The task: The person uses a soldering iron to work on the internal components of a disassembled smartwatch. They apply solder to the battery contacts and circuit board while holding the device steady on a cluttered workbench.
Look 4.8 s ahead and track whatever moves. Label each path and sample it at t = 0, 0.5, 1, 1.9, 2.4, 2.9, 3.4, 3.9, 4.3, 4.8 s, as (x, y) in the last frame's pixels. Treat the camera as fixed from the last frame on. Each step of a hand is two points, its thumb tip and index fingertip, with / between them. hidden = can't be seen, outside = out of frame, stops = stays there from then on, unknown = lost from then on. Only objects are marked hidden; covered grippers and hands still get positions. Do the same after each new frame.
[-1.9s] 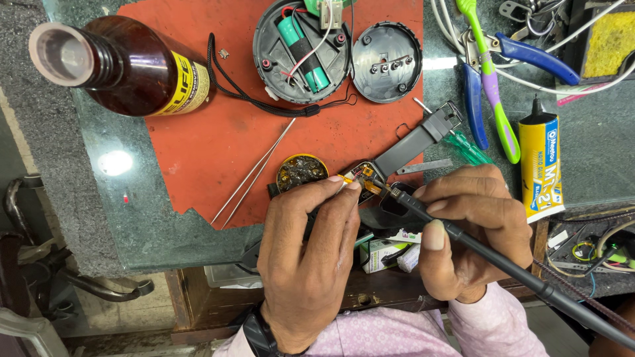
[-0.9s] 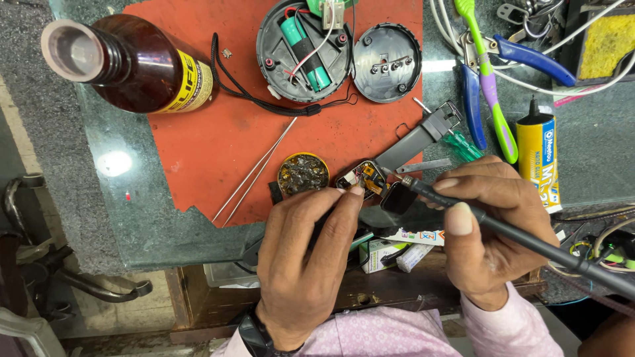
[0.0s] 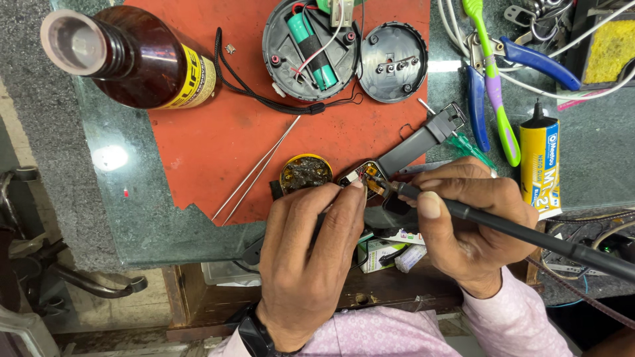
black soldering iron: (506, 227) (510, 228) (511, 232) (527, 222) (534, 219) (539, 220) (533, 231) (506, 244) (498, 244) (492, 242)
metal tweezers: (255, 172) (255, 172) (255, 172) (253, 165) (259, 222) (291, 198) (316, 214) (319, 223) (324, 228) (328, 231)
left hand: (359, 204)/(355, 183) (354, 216)/(357, 182) (363, 212)/(364, 192) (249, 209)/(235, 181) (301, 217)/(294, 192) (329, 191)/(315, 173) (347, 195)/(341, 184) (349, 197)/(341, 190) (346, 199)/(343, 190) (345, 200)/(346, 191)
right hand: (426, 191)/(454, 187) (433, 192)/(460, 184) (431, 192)/(457, 185) (460, 188)/(480, 180) (466, 186)/(484, 176) (467, 186)/(485, 177) (457, 191)/(476, 184) (424, 194)/(452, 188) (413, 190)/(437, 188) (407, 189)/(430, 187)

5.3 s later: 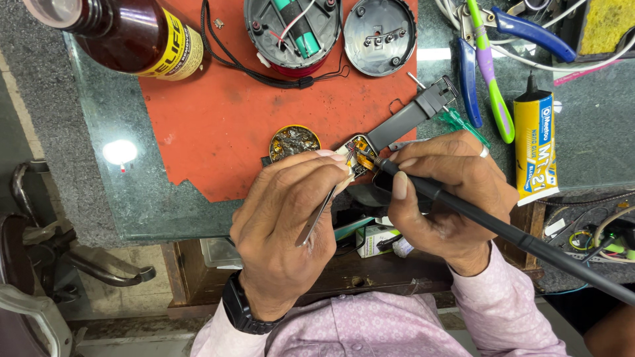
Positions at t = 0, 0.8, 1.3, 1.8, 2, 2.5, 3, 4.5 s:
black soldering iron: (484, 219) (486, 216) (497, 217) (516, 202) (520, 195) (481, 180) (488, 185) (501, 191)
metal tweezers: (320, 208) (322, 208) (318, 210) (317, 207) (316, 205) (320, 210) (335, 184) (335, 180)
left hand: (338, 175)/(337, 166) (338, 176)/(338, 167) (338, 177)/(334, 167) (339, 177)/(335, 167) (336, 175)/(333, 166) (344, 181)/(337, 170) (357, 182)/(334, 143) (362, 179)/(347, 140)
right hand: (399, 168)/(423, 163) (407, 169)/(435, 162) (420, 171)/(449, 165) (444, 165)/(470, 157) (453, 159)/(472, 153) (449, 155)/(444, 130) (457, 152)/(449, 125) (480, 188)/(455, 126)

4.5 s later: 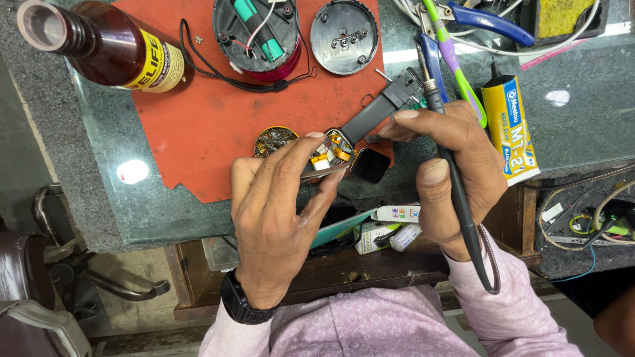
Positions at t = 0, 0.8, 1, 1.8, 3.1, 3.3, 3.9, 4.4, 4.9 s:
metal tweezers: (310, 176) (309, 177) (309, 177) (309, 179) (309, 181) (309, 182) (209, 231) (189, 197) (264, 195)
left hand: (338, 173)/(314, 136) (337, 172)/(315, 138) (338, 172)/(317, 139) (336, 174)/(316, 141) (335, 176)/(316, 144) (334, 175)/(315, 144) (238, 205)/(250, 172) (214, 197)/(208, 194) (311, 170)/(297, 156)
right hand: (426, 166)/(409, 114) (436, 169)/(408, 111) (438, 171)/(408, 111) (436, 171)/(409, 114) (437, 172)/(406, 115) (437, 172)/(407, 116) (445, 173)/(412, 114) (462, 172)/(425, 109) (408, 137)/(425, 118)

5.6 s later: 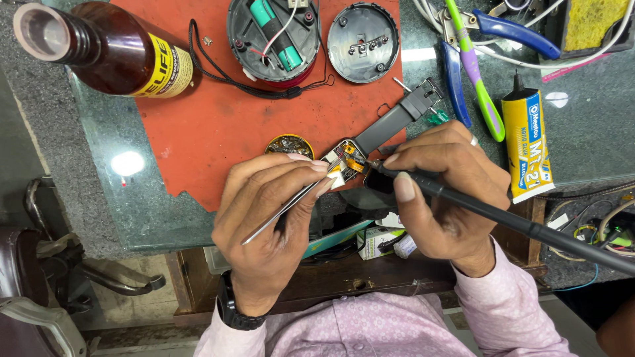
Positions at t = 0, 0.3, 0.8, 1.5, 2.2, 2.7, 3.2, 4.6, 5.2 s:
black soldering iron: (483, 209) (479, 211) (476, 213) (478, 206) (482, 208) (477, 215) (472, 224) (479, 226) (453, 258)
metal tweezers: (288, 206) (288, 206) (289, 208) (290, 211) (285, 210) (266, 208) (267, 207) (253, 216) (326, 203)
small silver battery with yellow tape: (335, 178) (335, 177) (334, 177) (335, 177) (331, 173) (328, 175) (327, 175) (225, 141) (225, 141)
left hand: (328, 179)/(317, 167) (327, 180)/(316, 167) (329, 181)/(316, 168) (328, 181)/(317, 170) (322, 181)/(311, 171) (308, 180)/(296, 171) (308, 180)/(296, 171) (270, 204)/(250, 179) (347, 191)/(321, 156)
right hand: (402, 171)/(404, 158) (391, 170)/(394, 157) (389, 170)/(391, 159) (386, 162)/(393, 155) (394, 166)/(400, 157) (385, 166)/(391, 157) (381, 168)/(385, 162) (398, 175)/(409, 168) (401, 208)/(410, 194)

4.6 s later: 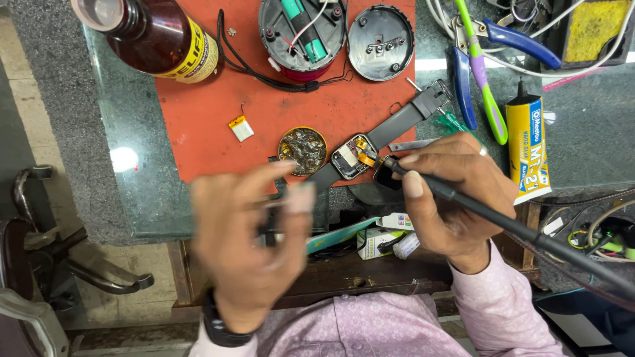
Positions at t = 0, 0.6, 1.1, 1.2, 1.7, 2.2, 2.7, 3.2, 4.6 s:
black soldering iron: (491, 215) (464, 248) (424, 253) (419, 253) (418, 252) (417, 253) (415, 252) (415, 253) (484, 231)
metal tweezers: (273, 203) (342, 194) (336, 207) (336, 208) (337, 211) (336, 211) (336, 211) (336, 212) (266, 195)
left hand: (289, 192)/(271, 166) (361, 184)/(339, 148) (364, 177)/(340, 152) (364, 179)/(341, 152) (365, 180)/(341, 153) (365, 179)/(340, 155) (364, 178)/(340, 154) (365, 179)/(339, 154) (304, 181)/(269, 144)
right hand: (413, 167)/(424, 161) (413, 201)/(423, 187) (381, 198)/(403, 198) (378, 198)/(400, 199) (375, 193)/(397, 193) (374, 193)/(395, 192) (372, 194)/(393, 193) (371, 194)/(392, 193) (467, 201)/(465, 196)

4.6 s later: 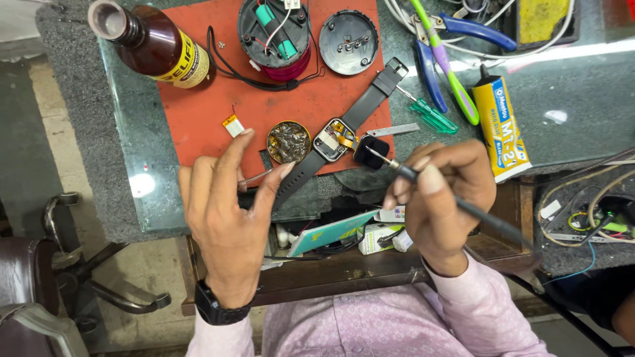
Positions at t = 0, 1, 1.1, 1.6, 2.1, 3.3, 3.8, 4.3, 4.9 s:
black soldering iron: (449, 197) (575, 202) (613, 152) (573, 135) (588, 126) (621, 124) (621, 123) (627, 130) (599, 200)
metal tweezers: (250, 179) (238, 223) (240, 221) (245, 218) stops
left hand: (285, 167)/(250, 133) (226, 169)/(228, 158) (230, 169)/(231, 157) (237, 164)/(237, 156) (240, 162)/(239, 157) stops
right hand: (429, 171)/(430, 169) (547, 131)/(559, 140) (577, 94)/(596, 94) (552, 77)/(567, 70) (574, 75)/(584, 66) (618, 55)/(606, 80) (612, 60)/(601, 82) (617, 67)/(611, 84) (552, 198)/(581, 180)

